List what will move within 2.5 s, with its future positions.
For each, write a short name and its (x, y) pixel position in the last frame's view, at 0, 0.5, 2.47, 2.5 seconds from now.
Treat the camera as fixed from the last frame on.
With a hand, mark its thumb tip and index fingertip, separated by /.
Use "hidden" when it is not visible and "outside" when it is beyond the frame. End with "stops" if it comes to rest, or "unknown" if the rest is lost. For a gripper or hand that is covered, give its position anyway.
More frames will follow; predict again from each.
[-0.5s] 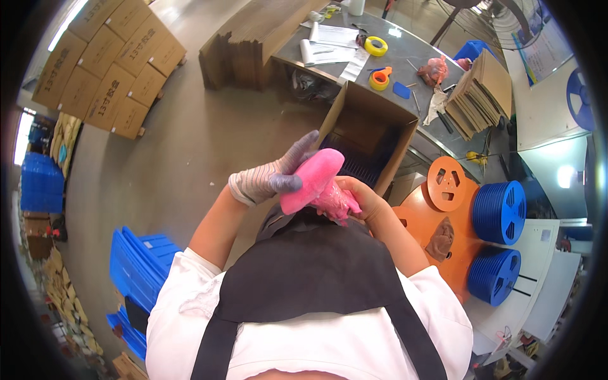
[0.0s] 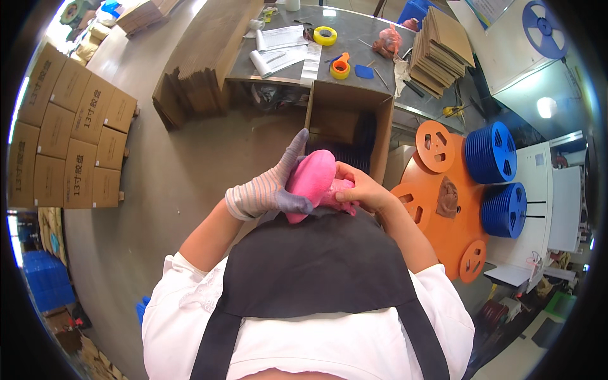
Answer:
pink plastic bag bundle: (314, 183) (301, 155) (322, 161) (321, 159)
left hand: (311, 211)/(304, 132) (308, 175)/(285, 126) (310, 197)/(290, 117) (310, 196)/(289, 116)
right hand: (335, 198)/(329, 182) (305, 163)/(312, 160) (326, 172)/(326, 146) (326, 170)/(326, 143)

